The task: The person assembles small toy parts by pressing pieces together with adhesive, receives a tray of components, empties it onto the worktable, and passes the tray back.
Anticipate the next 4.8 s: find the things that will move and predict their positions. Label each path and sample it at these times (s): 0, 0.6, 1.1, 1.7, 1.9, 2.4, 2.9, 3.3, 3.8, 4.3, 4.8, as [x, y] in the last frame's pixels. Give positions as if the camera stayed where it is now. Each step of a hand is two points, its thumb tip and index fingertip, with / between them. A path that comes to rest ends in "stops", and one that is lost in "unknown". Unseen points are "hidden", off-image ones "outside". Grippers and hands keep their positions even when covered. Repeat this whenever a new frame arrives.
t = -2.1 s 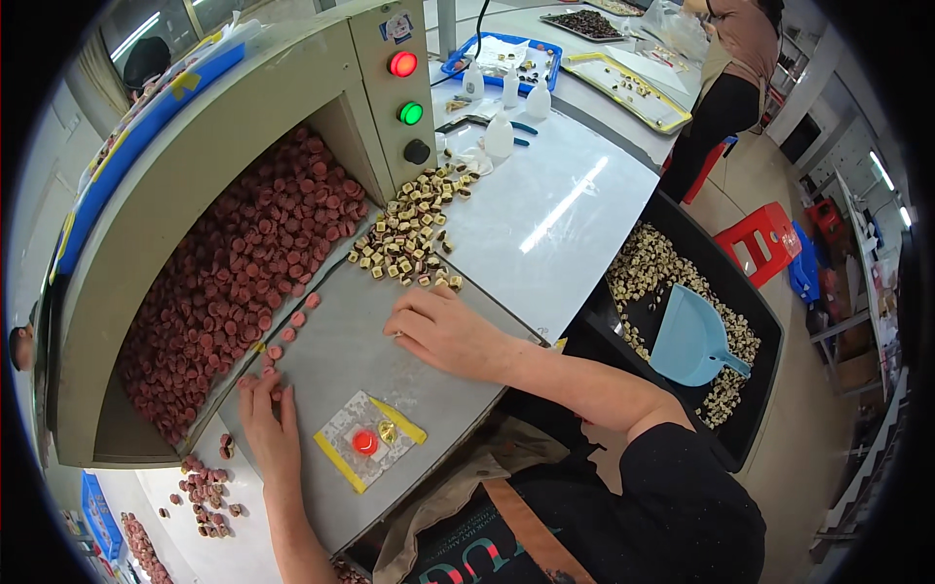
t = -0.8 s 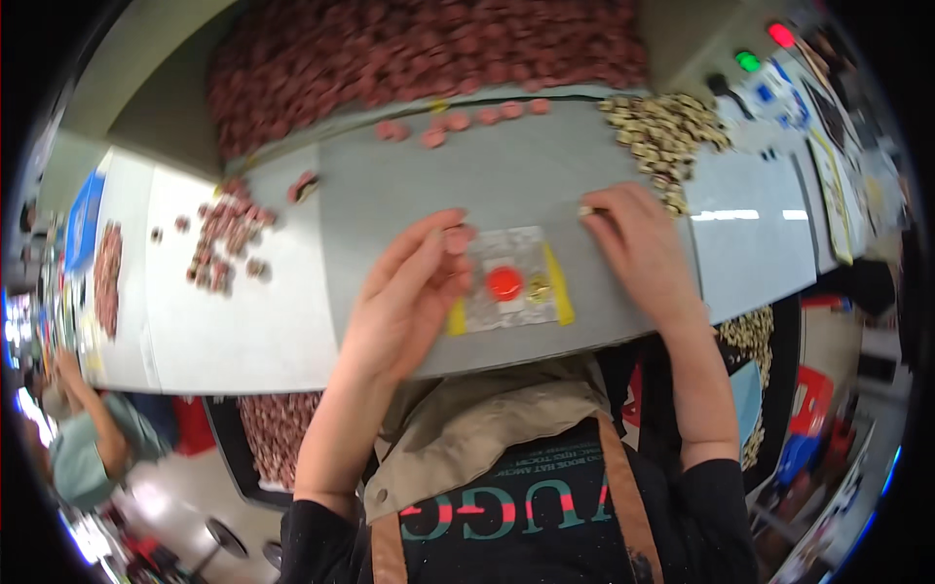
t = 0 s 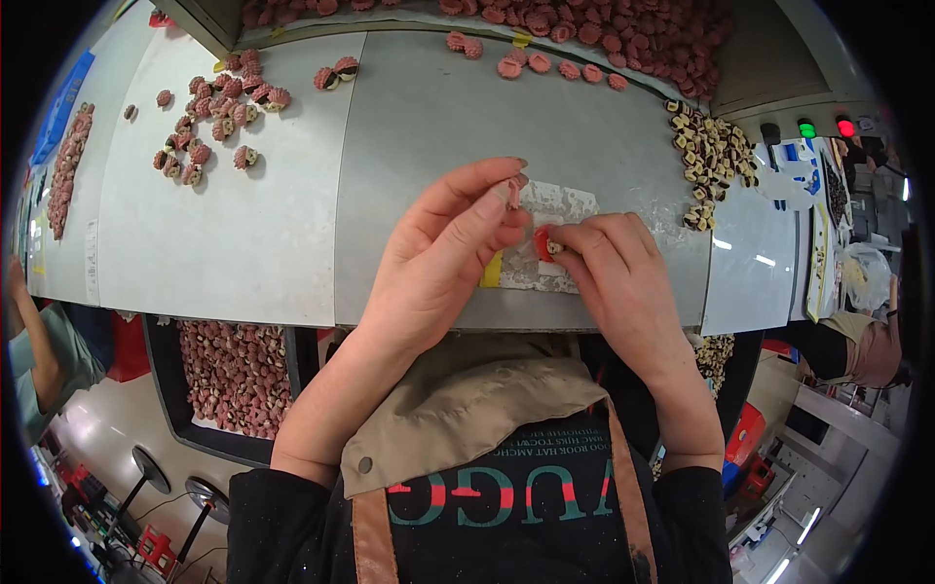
pink toy cap: [514, 191] [546, 216] [578, 242] [566, 232] [550, 230] hidden hidden hidden hidden hidden hidden
cream and brown toy head: [554, 247] [563, 217] [581, 250] [574, 237] [551, 244] hidden hidden hidden hidden hidden hidden
pink toy cap: [456, 41] [456, 41] [456, 41] [456, 41] [456, 41] [456, 41] hidden hidden hidden [484, 191] [508, 201]
cream and brown toy head: hidden hidden hidden hidden hidden [726, 229] [715, 245] [673, 245] [635, 249] [590, 182] [604, 202]
left hand: [492, 200]/[510, 160] [528, 212]/[551, 191] [558, 250]/[551, 192] [574, 260]/[556, 190] [533, 249]/[526, 182] [298, 59]/[299, 40] [491, 71]/[497, 34] [452, 107]/[452, 78] [449, 216]/[460, 168] [441, 184]/[477, 161] [471, 189]/[508, 170]
right hand: [568, 256]/[562, 232] [580, 234]/[579, 202] [572, 261]/[599, 212] [556, 246]/[578, 222] [597, 263]/[614, 219] [727, 244]/[739, 216] [718, 268]/[725, 243] [680, 255]/[684, 233] [644, 263]/[638, 238] [609, 204]/[613, 163] [622, 214]/[618, 192]

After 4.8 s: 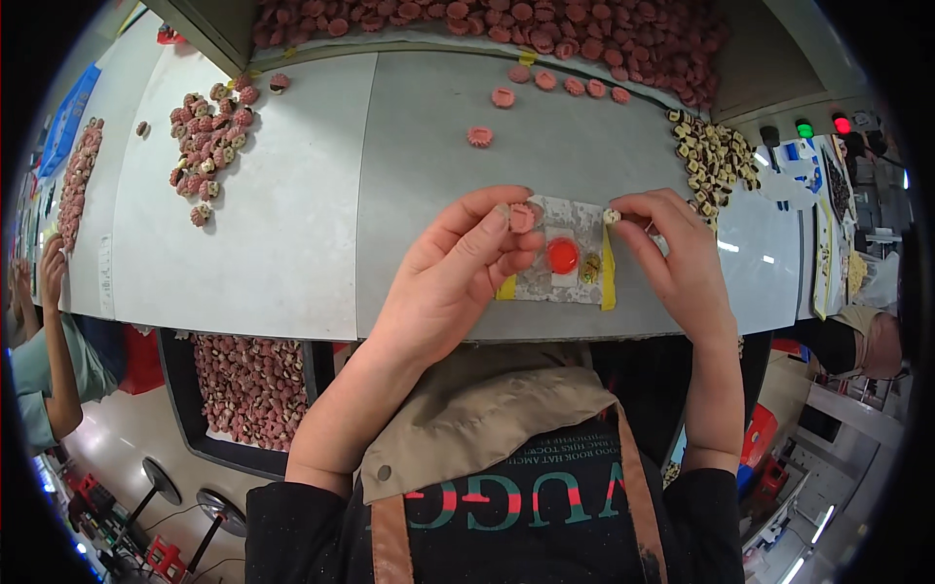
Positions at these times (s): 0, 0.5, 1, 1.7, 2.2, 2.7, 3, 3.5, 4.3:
pink toy cap: [522, 218] [514, 218] [539, 238] [549, 260] [549, 253] [267, 113] stops
cream and brown toy head: [611, 216] [561, 251] [559, 242] [560, 265] [553, 259] [272, 116] stops
pink toy cap: [479, 137] [479, 137] [479, 137] [479, 137] [479, 137] [479, 137] [478, 136] [488, 197] [516, 224]
cream and brown toy head: hidden hidden hidden hidden hidden [720, 215] [704, 211] [673, 204] [589, 250]
left hand: [490, 210]/[522, 190] [503, 222]/[519, 195] [534, 225]/[551, 211] [563, 252]/[546, 200] [596, 270]/[580, 207] [477, 123]/[486, 86] [544, 149]/[539, 129] [515, 204]/[523, 172] [521, 226]/[535, 194]
right hand: [627, 226]/[624, 206] [574, 263]/[568, 243] [584, 249]/[584, 224] [556, 270]/[573, 224] [587, 261]/[602, 233] [714, 230]/[717, 217] [685, 212]/[683, 200] [685, 217]/[680, 195] [604, 259]/[608, 235]

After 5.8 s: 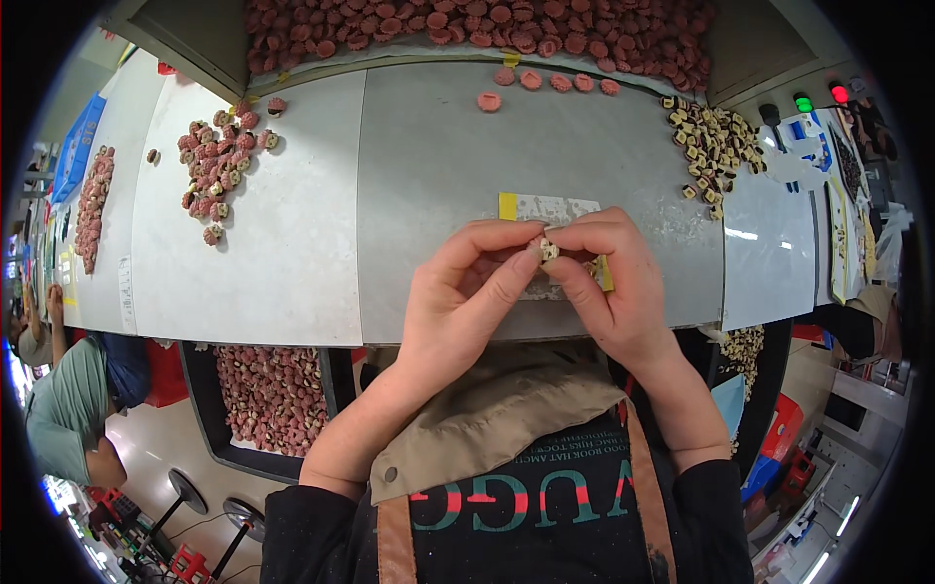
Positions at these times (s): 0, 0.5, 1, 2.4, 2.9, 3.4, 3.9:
pink toy cap: [538, 247] [538, 262] [420, 202] [282, 129] stops
cream and brown toy head: [549, 251] [545, 266] [461, 195] hidden hidden hidden hidden
pink toy cap: [489, 102] [489, 102] [489, 102] [510, 237] [506, 233] [515, 236] [526, 246]
cream and brown toy head: hidden hidden hidden [652, 224] [554, 252] [550, 259] [542, 252]
left hand: [524, 259]/[528, 221] [546, 283]/[520, 208] [454, 205]/[459, 177] [509, 258]/[516, 209] [483, 249]/[493, 214] [483, 245]/[497, 213] [504, 245]/[520, 218]
right hand: [547, 270]/[560, 232] [539, 275]/[550, 249] [666, 210]/[676, 183] [659, 232]/[659, 219] [553, 272]/[557, 246] [549, 268]/[542, 247] [532, 261]/[538, 232]

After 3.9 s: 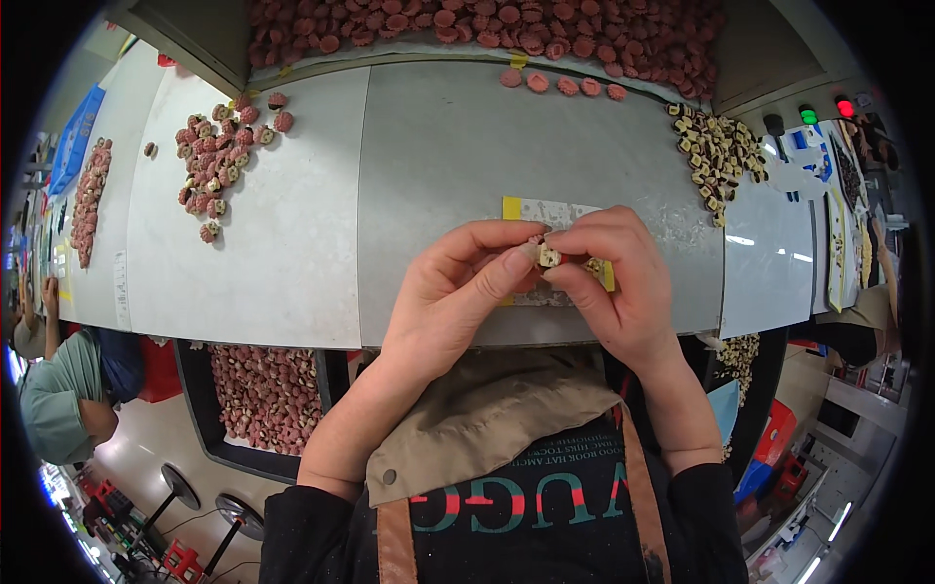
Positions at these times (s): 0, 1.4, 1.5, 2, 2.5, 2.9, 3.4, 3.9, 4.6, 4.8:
pink toy cap: [533, 251] [513, 268] [468, 244] [286, 156] stops
cream and brown toy head: [548, 257] [513, 277] [472, 253] [293, 160] stops
pink toy cap: [511, 77] [511, 77] [511, 77] [562, 89] hidden hidden hidden hidden hidden hidden
cream and brown toy head: hidden hidden hidden hidden [732, 235] [762, 245] [762, 245] [746, 229] [745, 240] [723, 227]
pink toy cap: [538, 82] [538, 82] [538, 82] [594, 87] [561, 116] stops
left hand: [521, 254]/[536, 226] [569, 273]/[561, 218] [477, 202]/[490, 168] [624, 100]/[619, 83] [633, 160]/[638, 140] [661, 164]/[660, 156] [659, 155]/[654, 149] [646, 142]/[643, 137] [636, 138]/[629, 132] [591, 122]/[590, 107]
right hand: [549, 271]/[557, 242] [565, 281]/[576, 236] [663, 225]/[675, 190] [725, 169]/[728, 159] [715, 244]/[728, 234] [789, 290]/[793, 278] [790, 302]/[792, 287] [736, 245]/[754, 217] [738, 251]/[749, 231] [713, 248]/[722, 218]

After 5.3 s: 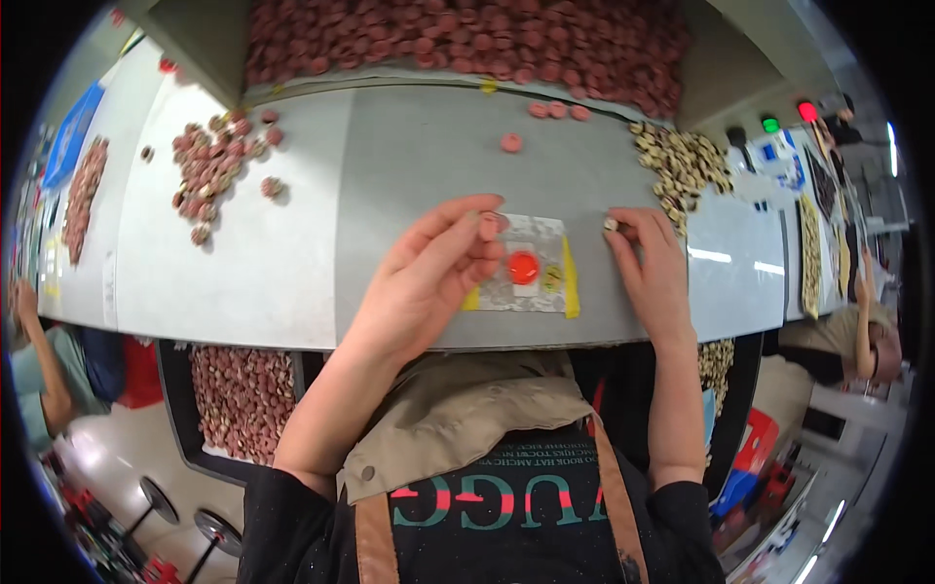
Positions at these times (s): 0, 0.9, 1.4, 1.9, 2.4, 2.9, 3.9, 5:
pink toy cap: [488, 228] [478, 246] [539, 241] [539, 250] [540, 258] [540, 266] hidden hidden
cream and brown toy head: [611, 225] [502, 272] [542, 242] [616, 253] [585, 263] [559, 271] hidden hidden
metal tray with yellow tape: [809, 257] [809, 257] [809, 257] [809, 257] [809, 257] [809, 257] [809, 257] [822, 300]
batch of cream and brown toy heads: [809, 257] [809, 257] [809, 257] [809, 257] [809, 257] [809, 257] [809, 257] [810, 290]
left hand: [456, 219]/[487, 199] [442, 254]/[462, 224] [522, 237]/[543, 221] [590, 249]/[592, 226] [667, 276]/[664, 267] [564, 277]/[541, 203] [362, 243]/[354, 219] [754, 218]/[741, 194]
right hand: [614, 237]/[616, 217] [514, 280]/[505, 264] [553, 258]/[555, 233] [649, 269]/[656, 245] [705, 321]/[726, 298] [558, 270]/[573, 246] [606, 369]/[616, 333] [816, 352]/[807, 344]

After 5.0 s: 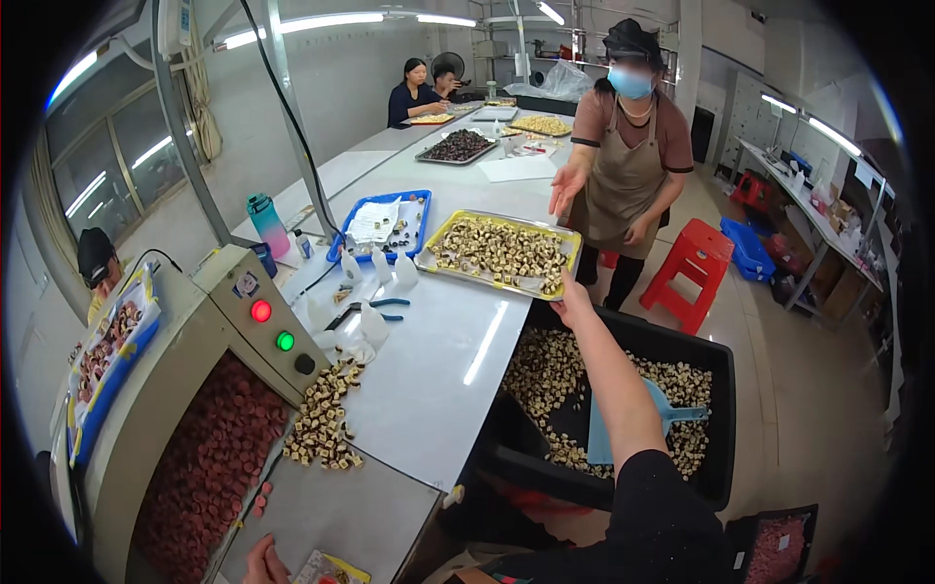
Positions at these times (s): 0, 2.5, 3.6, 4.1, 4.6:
metal tray with yellow tape: [500, 254] [436, 464] [369, 396] [373, 344] [329, 330]
batch of cream and brown toy heads: [500, 253] [381, 482] [287, 489] [282, 501] [309, 510]
left hand: [269, 551]/[265, 538] [277, 512]/[292, 496] [256, 511]/[258, 491] [253, 519]/[250, 498] [291, 534]/[273, 509]
right hand: [563, 268]/[554, 276] [450, 387]/[408, 384] [354, 341]/[343, 361] [345, 278]/[312, 288] [333, 249]/[284, 276]

